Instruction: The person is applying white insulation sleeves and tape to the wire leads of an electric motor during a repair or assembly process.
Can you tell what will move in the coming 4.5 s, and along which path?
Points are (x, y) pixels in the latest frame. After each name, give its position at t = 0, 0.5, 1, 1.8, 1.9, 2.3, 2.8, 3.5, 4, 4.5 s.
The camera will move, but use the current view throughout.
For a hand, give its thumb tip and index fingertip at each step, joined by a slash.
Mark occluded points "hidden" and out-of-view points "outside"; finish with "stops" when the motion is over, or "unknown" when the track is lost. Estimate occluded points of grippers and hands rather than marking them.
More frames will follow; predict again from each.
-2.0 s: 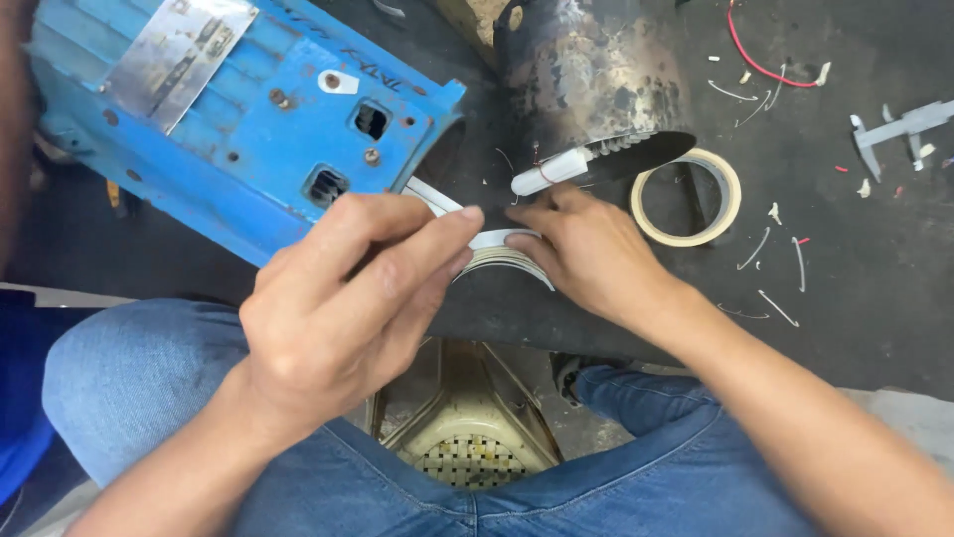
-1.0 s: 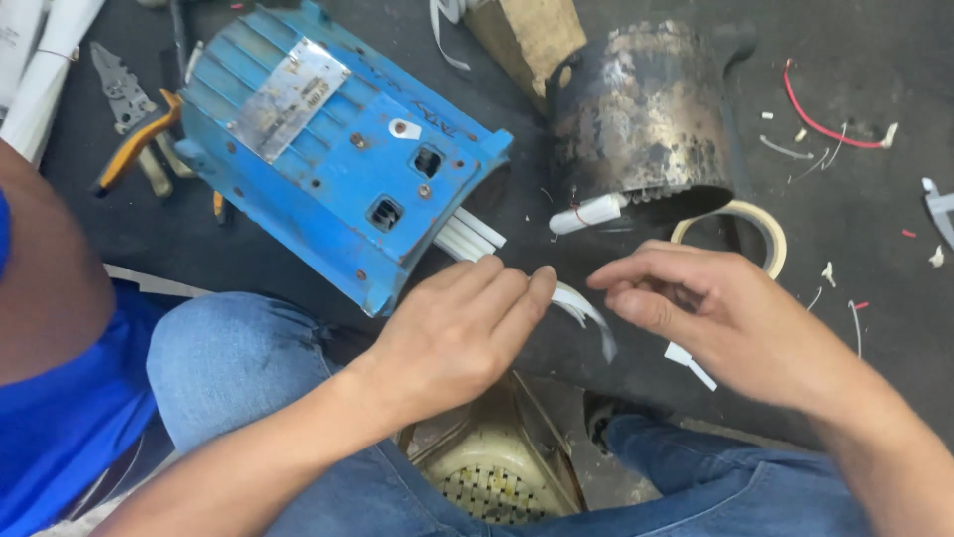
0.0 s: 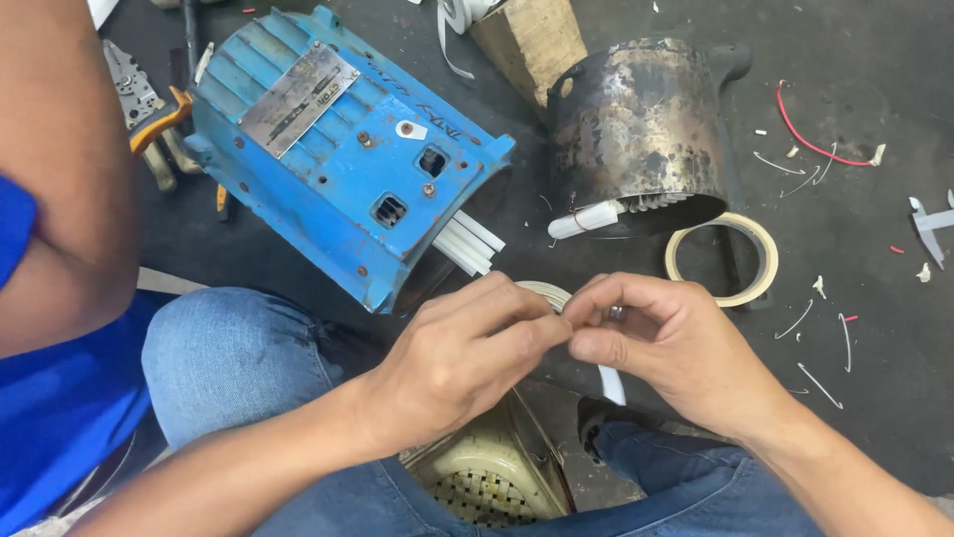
white insulation paper strip: (581, 334) (563, 324) (557, 322) (564, 327) (559, 326) (568, 326) (565, 330) (567, 340) (556, 341) (570, 347)
left hand: (550, 334)/(567, 326) (547, 331)/(577, 317) (557, 325)/(560, 336) (563, 327)/(563, 335) (561, 325)/(554, 339) (566, 324)/(568, 328) (562, 322)/(546, 355) (570, 342)/(569, 366) (562, 350)/(573, 344) (574, 355)/(574, 372)
right hand: (570, 343)/(567, 328) (568, 339)/(559, 325) (561, 332)/(555, 328) (562, 336)/(562, 339) (557, 336)/(560, 340) (585, 341)/(573, 332) (562, 336)/(569, 342) (573, 347)/(568, 345) (586, 350)/(574, 341) (575, 358)/(569, 356)

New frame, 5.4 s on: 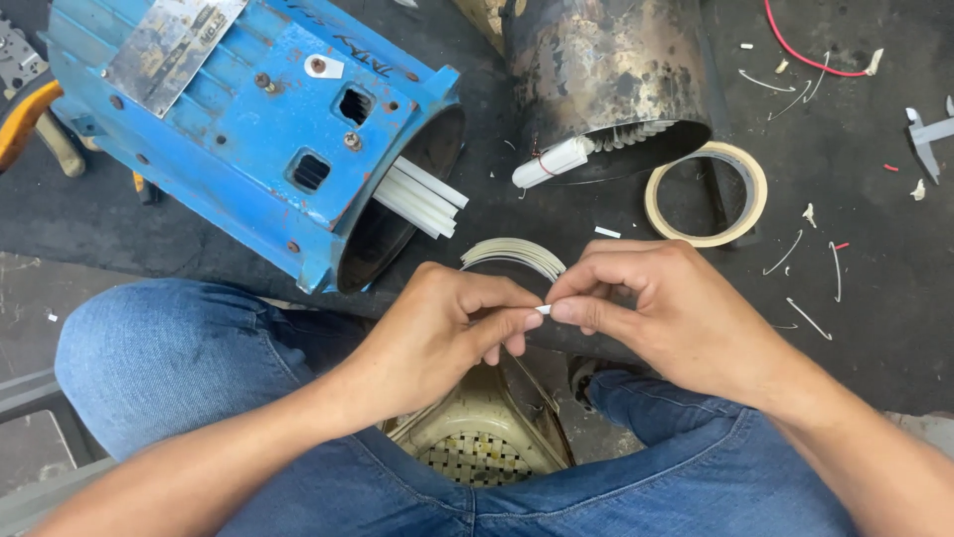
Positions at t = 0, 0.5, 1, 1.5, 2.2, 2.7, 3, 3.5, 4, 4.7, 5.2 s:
white insulation paper strip: (540, 310) (535, 305) (537, 298) (535, 293) (533, 271) (543, 274) (534, 273) (528, 271) (534, 275) (535, 268) (535, 277)
left hand: (539, 318)/(552, 333) (537, 316)/(546, 326) (538, 303)/(537, 331) (536, 301)/(525, 325) (530, 273)/(559, 269) (523, 284)/(531, 258) (531, 292)/(540, 255) (529, 295)/(531, 249) (526, 286)/(531, 270) (530, 303)/(528, 249) (515, 287)/(533, 262)
right hand: (551, 312)/(547, 316) (553, 300)/(549, 302) (552, 293)/(544, 300) (546, 289)/(544, 292) (538, 286)/(515, 257) (544, 295)/(531, 230) (548, 290)/(543, 259) (544, 284)/(539, 256) (542, 275)/(543, 260) (547, 272)/(557, 257) (558, 274)/(548, 268)

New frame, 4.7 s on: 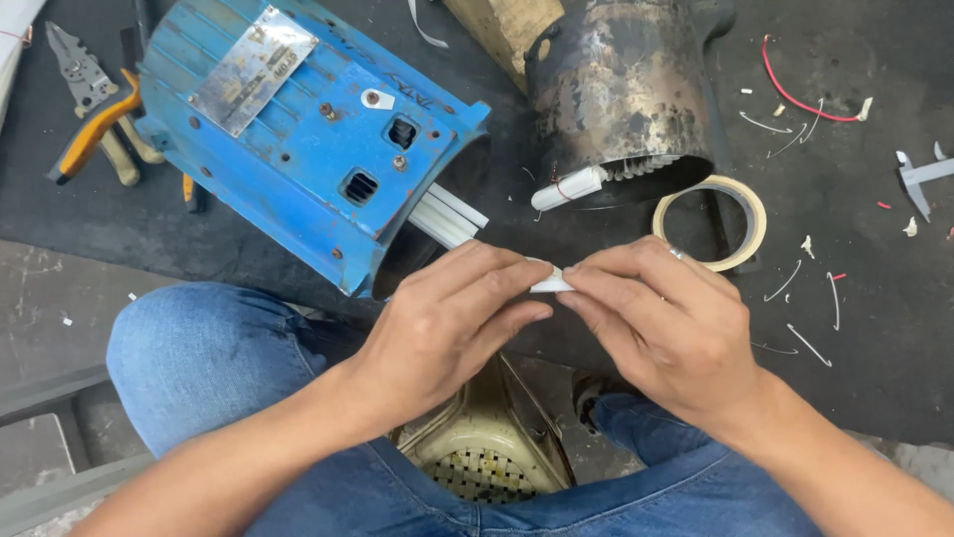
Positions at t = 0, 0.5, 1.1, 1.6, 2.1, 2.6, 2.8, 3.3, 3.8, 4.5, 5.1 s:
white insulation paper strip: (553, 283) (554, 291) (558, 292) (564, 300) (557, 301) (560, 298) (560, 297) (557, 300) (551, 294) (545, 282) (541, 294)
left hand: (548, 314)/(548, 266) (536, 299)/(552, 278) (540, 298)/(549, 273) (546, 302)/(555, 274) (551, 307)/(547, 296) (555, 303)/(557, 280) (552, 305)/(549, 282) (559, 307)/(536, 308) (536, 308)/(536, 280) (546, 296)/(542, 269) (524, 290)/(510, 310)
right hand: (563, 288)/(573, 274) (574, 289)/(565, 283) (563, 302)/(573, 280) (567, 314)/(571, 284) (575, 299)/(572, 288) (569, 310)/(570, 286) (577, 308)/(577, 290) (575, 304)/(569, 286) (569, 304)/(572, 280) (564, 288)/(565, 269) (556, 297)/(558, 285)

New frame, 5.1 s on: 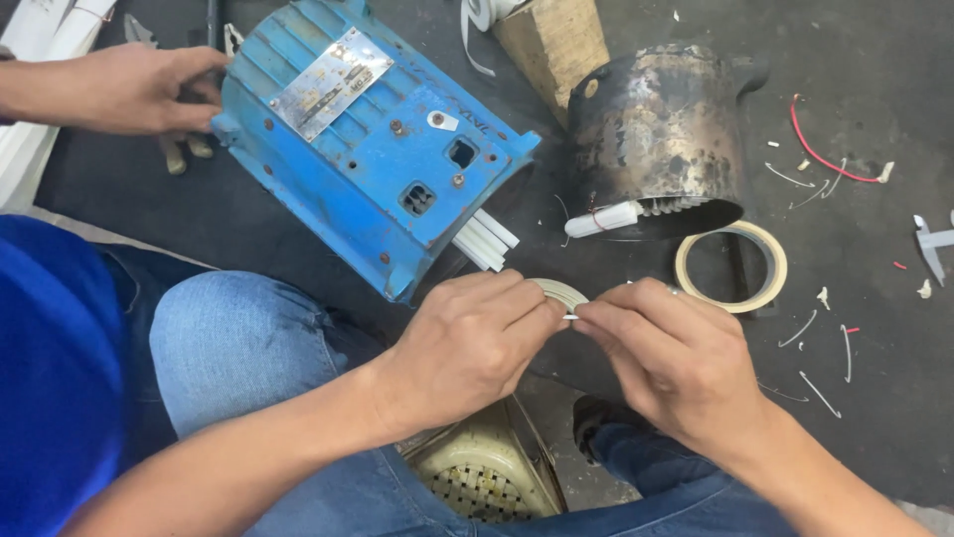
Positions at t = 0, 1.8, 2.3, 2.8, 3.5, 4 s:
white insulation paper strip: (571, 316) (569, 321) (581, 319) (596, 234) (577, 266) (535, 260)
left hand: (557, 311)/(539, 329) (566, 328)/(535, 338) (578, 325)/(544, 335) (586, 245)/(576, 229) (552, 262)/(536, 268) (465, 168)/(453, 137)

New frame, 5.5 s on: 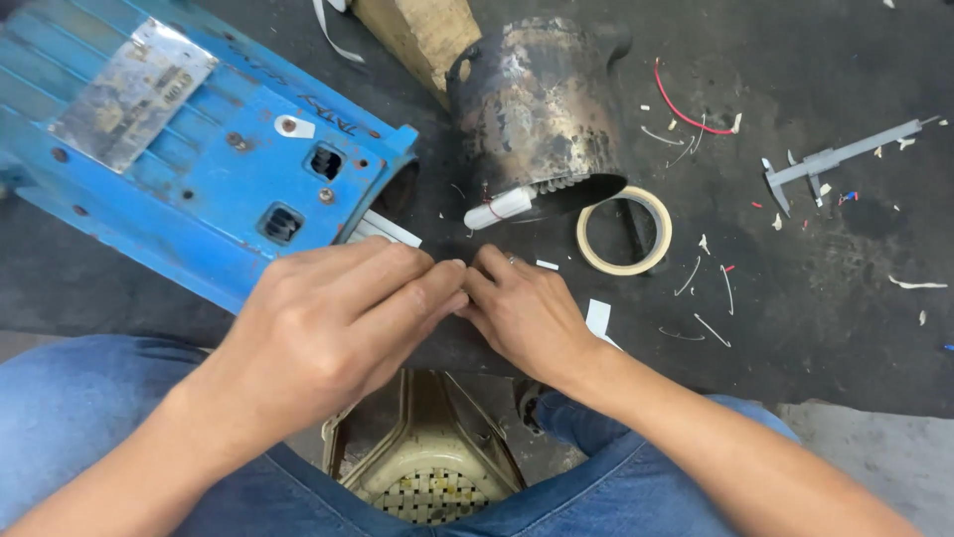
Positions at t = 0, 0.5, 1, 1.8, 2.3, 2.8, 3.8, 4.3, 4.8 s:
white insulation paper strip: hidden hidden hidden (460, 300) (468, 311) (470, 309) (472, 326) (469, 328) (505, 322)
left hand: (460, 290)/(451, 269) (451, 330)/(471, 268) (383, 328)/(430, 295) (407, 306)/(411, 309) (429, 310)/(418, 328) (415, 310)/(421, 328) (387, 343)/(428, 340) (389, 345)/(428, 340) (457, 315)/(473, 322)
right hand: (454, 303)/(471, 283) (473, 289)/(470, 284) (470, 291)/(478, 291) (525, 326)/(532, 311) unknown

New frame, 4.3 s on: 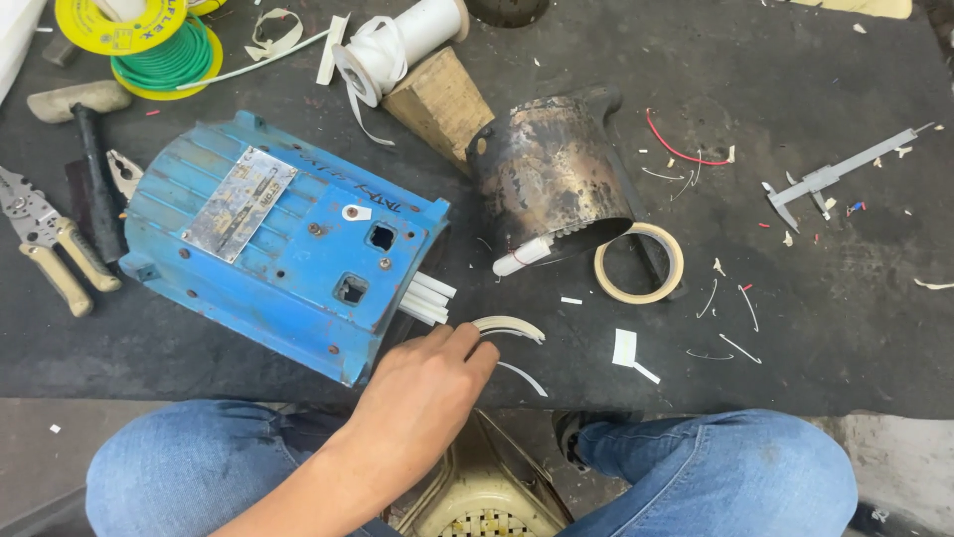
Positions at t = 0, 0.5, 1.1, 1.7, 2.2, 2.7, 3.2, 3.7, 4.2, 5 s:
white insulation paper strip: (504, 365) (535, 356) (518, 336) (511, 343) (513, 350) (510, 360) (512, 354) (513, 365) (510, 357) (511, 367)
left hand: (434, 388)/(469, 380) (493, 353)/(507, 358) (479, 338)/(487, 329) (501, 353)/(509, 334) (511, 358)/(515, 344) (503, 357)/(506, 361) (500, 360)/(517, 360) (502, 366)/(524, 365) (511, 362)/(513, 374) (500, 365)/(502, 387)

